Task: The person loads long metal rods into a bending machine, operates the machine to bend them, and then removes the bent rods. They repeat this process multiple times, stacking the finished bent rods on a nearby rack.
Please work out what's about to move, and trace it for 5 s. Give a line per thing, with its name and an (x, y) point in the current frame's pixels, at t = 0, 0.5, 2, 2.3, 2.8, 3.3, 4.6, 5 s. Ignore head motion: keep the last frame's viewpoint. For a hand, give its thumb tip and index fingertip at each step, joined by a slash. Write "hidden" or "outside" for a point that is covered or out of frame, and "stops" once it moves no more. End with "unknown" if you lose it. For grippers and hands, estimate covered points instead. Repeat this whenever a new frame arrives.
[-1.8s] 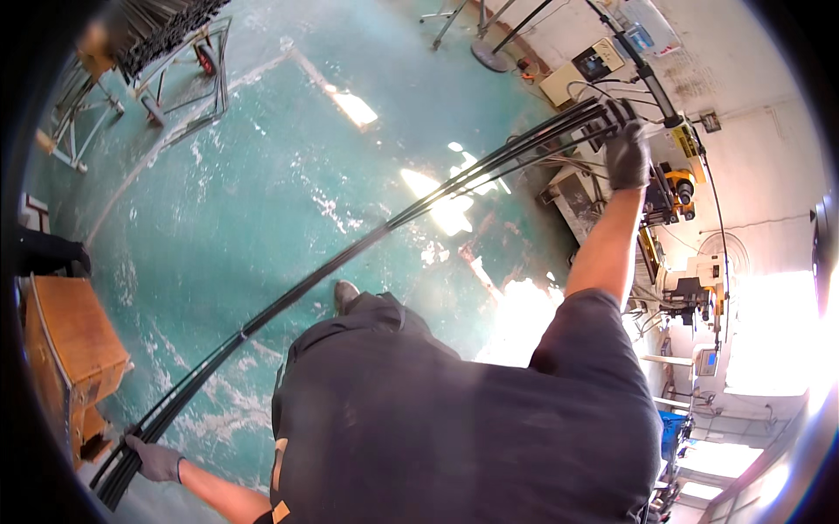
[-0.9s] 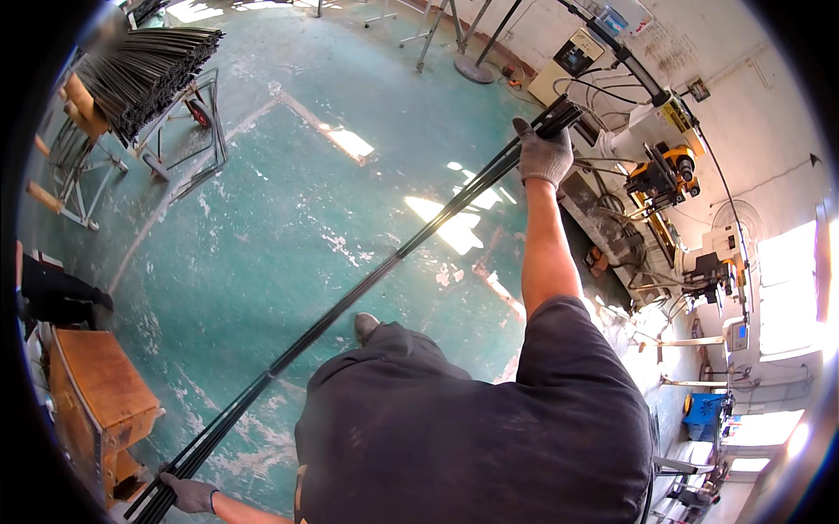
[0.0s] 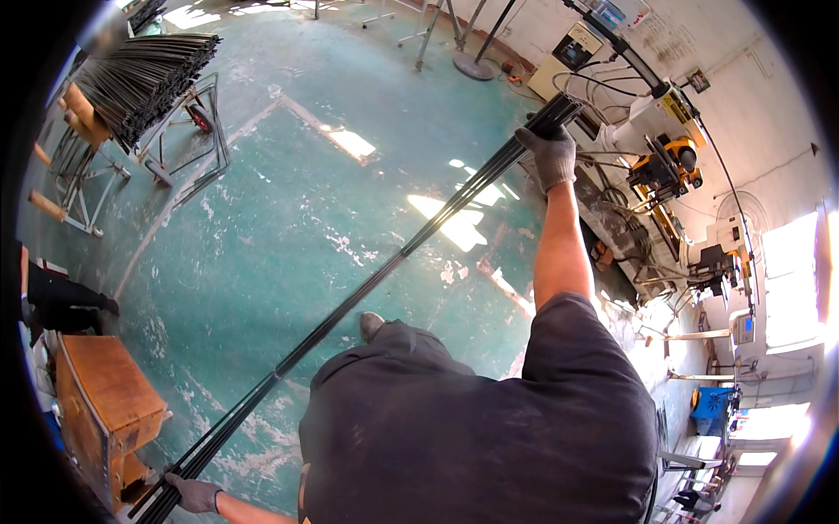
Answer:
bundle of long bent black metal rods: (370, 284) (372, 285) (296, 337) (297, 339) (299, 344) (289, 367) (292, 363) (287, 358)
left hand: (162, 474)/(162, 467) (160, 471)/(158, 472) (161, 466)/(161, 466) (165, 468)/(164, 468) (170, 474)/(169, 471) (182, 467)/(175, 465) stops
right hand: (519, 131)/(529, 119) (512, 127)/(518, 116) (488, 147)/(499, 147) (483, 155)/(490, 153) (484, 156)/(490, 153) (482, 153)/(491, 152) (478, 147)/(489, 145) (478, 148)/(488, 145)

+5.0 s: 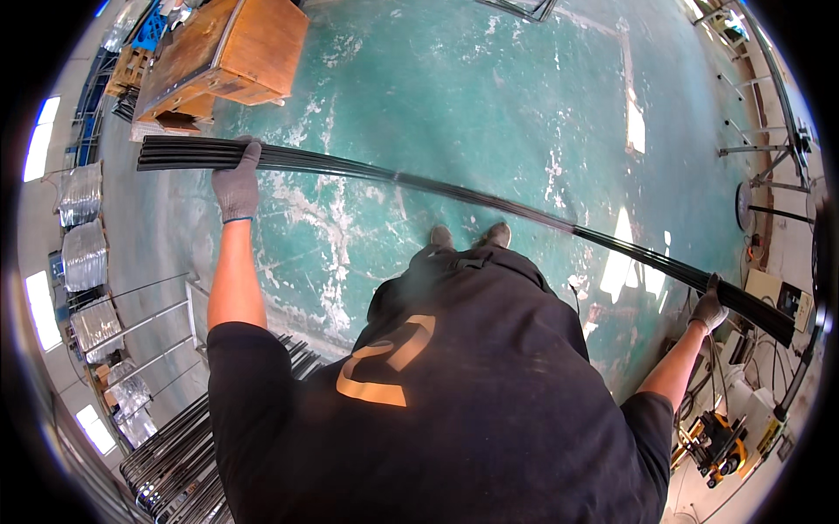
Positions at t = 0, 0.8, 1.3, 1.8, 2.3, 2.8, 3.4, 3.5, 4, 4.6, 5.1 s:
bundle of long bent black metal rods: (478, 198) (563, 223) (563, 361) outside outside outside outside outside outside outside outside
left hand: (256, 144)/(253, 138) (262, 130)/(259, 138) (384, 70)/(377, 68) outside outside outside outside outside outside outside outside
right hand: (715, 273)/(717, 279) (706, 265)/(696, 269) (721, 433)/(710, 431) outside outside outside outside outside outside outside outside

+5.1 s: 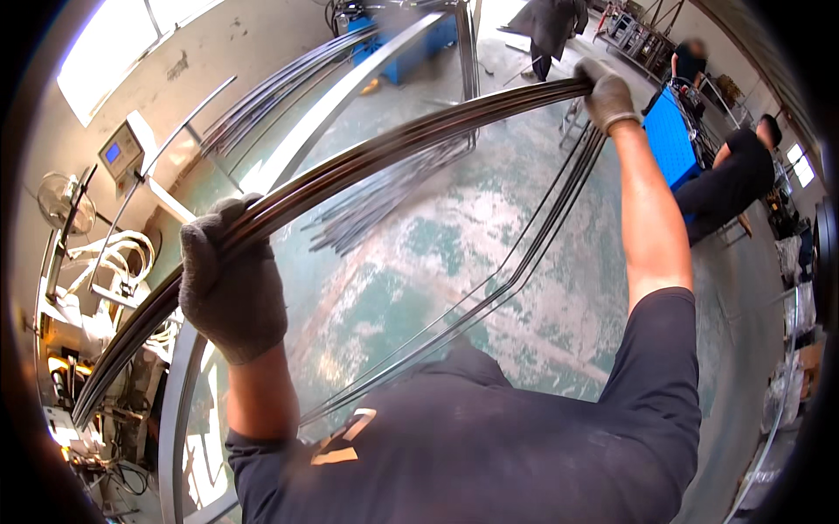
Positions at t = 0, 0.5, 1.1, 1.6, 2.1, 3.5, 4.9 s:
bundle of long bent black metal rods: (577, 170) (498, 50) (455, 21) (469, 65) stops
left hand: (176, 234)/(212, 213) (268, 83)/(279, 81) (307, 76)/(305, 81) (362, 172)/(355, 176) (412, 389)/(411, 386) outside unknown
right hand: (590, 80)/(582, 71) (494, 17)/(487, 13) (426, 15)/(429, 11) (402, 23)/(410, 18) (291, 142)/(287, 131) outside unknown

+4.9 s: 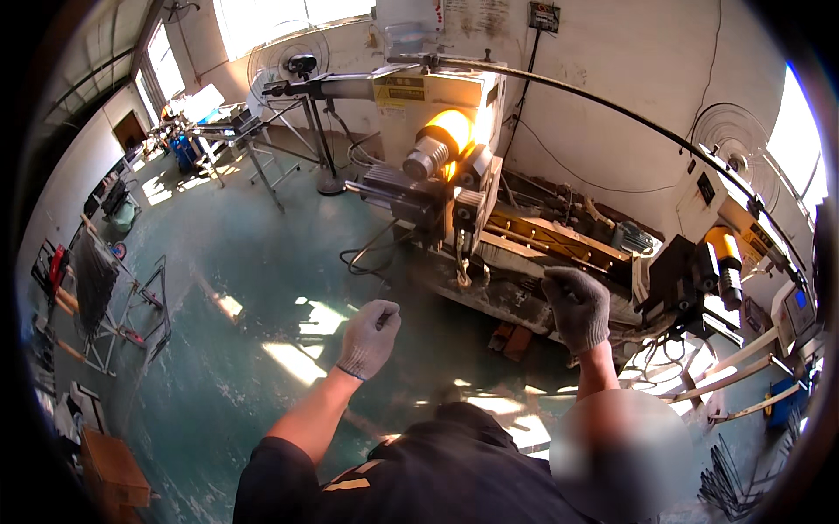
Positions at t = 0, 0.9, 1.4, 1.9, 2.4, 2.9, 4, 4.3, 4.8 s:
metal hex key: hidden hidden hidden hidden (410, 37) hidden (683, 456) outside (706, 513)
left hand: (394, 316)/(394, 311) (415, 195)/(415, 195) (414, 183)/(414, 178) (416, 196)/(413, 190) (412, 185)/(411, 182) (405, 191)/(406, 192) (596, 402)/(600, 403) (695, 440)/(692, 441) (765, 419)/(757, 425)
right hand: (548, 284)/(550, 275) (429, 49)/(432, 49) (437, 63)/(431, 66) (451, 62)/(443, 64) (416, 39)/(411, 39) (438, 34)/(435, 29) (684, 444)/(686, 444) (674, 521)/(670, 522) (715, 506)/(710, 509)

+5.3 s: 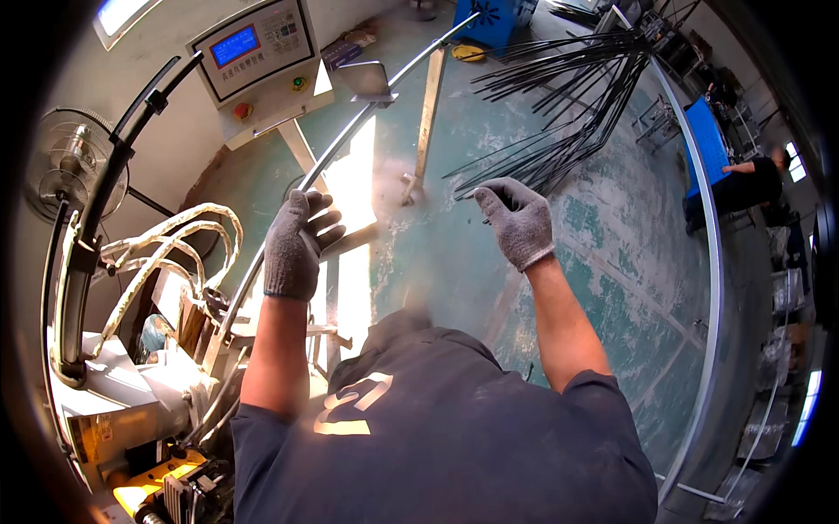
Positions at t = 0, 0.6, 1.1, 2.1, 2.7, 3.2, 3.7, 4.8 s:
metal hex key: (475, 196) (380, 61) (354, 105) (382, 113) (383, 114) (392, 118) (381, 112) (377, 109)
left hand: (292, 192)/(322, 197) (335, 80)/(351, 96) (375, 81)/(362, 94) (385, 83)/(366, 98) (388, 82)/(368, 99) (383, 84)/(365, 96) (378, 80)/(362, 91) (374, 74)/(356, 95)
right hand: (482, 195)/(483, 195) (380, 58)/(381, 63) (359, 102)/(365, 108) (373, 111)/(387, 113) (378, 110)/(388, 112) (393, 113)/(398, 119) (402, 93)/(402, 102) (392, 95)/(392, 100)

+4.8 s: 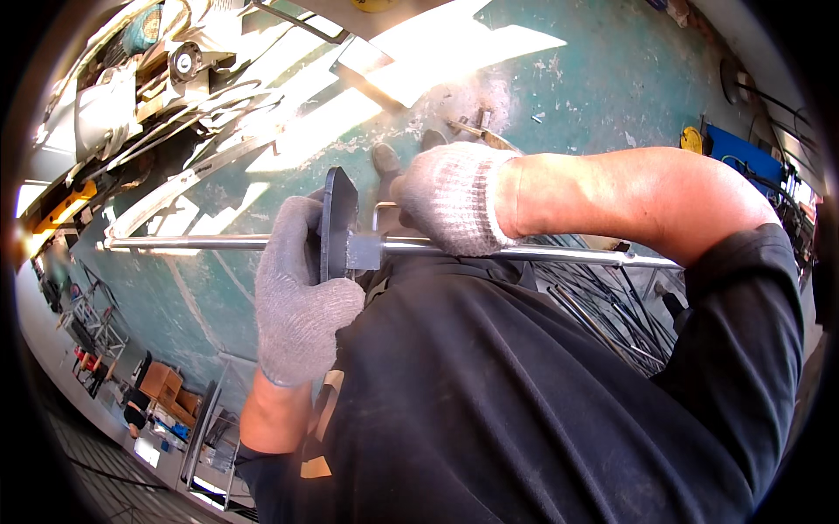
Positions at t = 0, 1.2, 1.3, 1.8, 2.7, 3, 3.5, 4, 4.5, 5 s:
metal hex key: (391, 206) (362, 212) (361, 209) (361, 207) (355, 203) hidden hidden hidden hidden hidden
left hand: (355, 287)/(344, 208) (349, 290)/(343, 208) (350, 288)/(347, 209) (346, 288)/(344, 206) (342, 273)/(336, 194) (342, 274)/(337, 194) (343, 273)/(346, 197) (341, 273)/(347, 198) (340, 276)/(343, 202) (344, 277)/(345, 211)
right hand: (431, 223)/(431, 215) (370, 209)/(381, 206) (365, 207)/(374, 204) (354, 213)/(374, 212) (379, 219)/(363, 212) (357, 214)/(363, 211) (383, 219)/(377, 203) (381, 229)/(367, 213) (377, 215)/(370, 211) (376, 216)/(367, 209)

